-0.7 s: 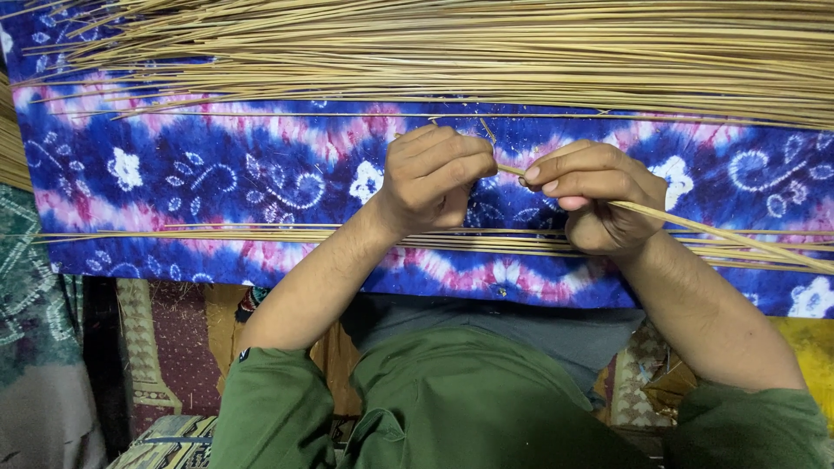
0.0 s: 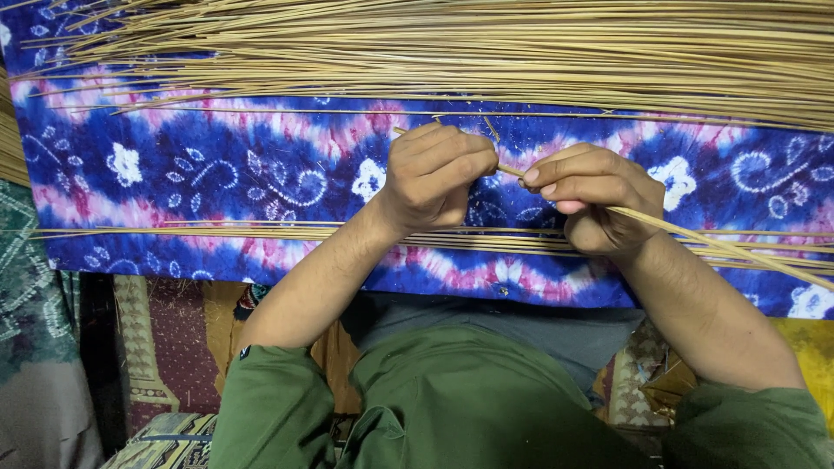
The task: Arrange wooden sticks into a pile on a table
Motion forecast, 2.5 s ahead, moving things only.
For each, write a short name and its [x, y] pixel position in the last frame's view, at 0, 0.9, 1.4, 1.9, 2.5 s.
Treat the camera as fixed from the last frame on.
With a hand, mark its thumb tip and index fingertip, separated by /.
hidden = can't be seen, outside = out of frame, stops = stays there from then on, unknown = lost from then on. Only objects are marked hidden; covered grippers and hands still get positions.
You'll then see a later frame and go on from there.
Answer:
left hand: [470, 155]/[501, 165] [481, 161]/[491, 175] [496, 161]/[504, 161] [494, 152]/[501, 155] [491, 152]/[494, 161]

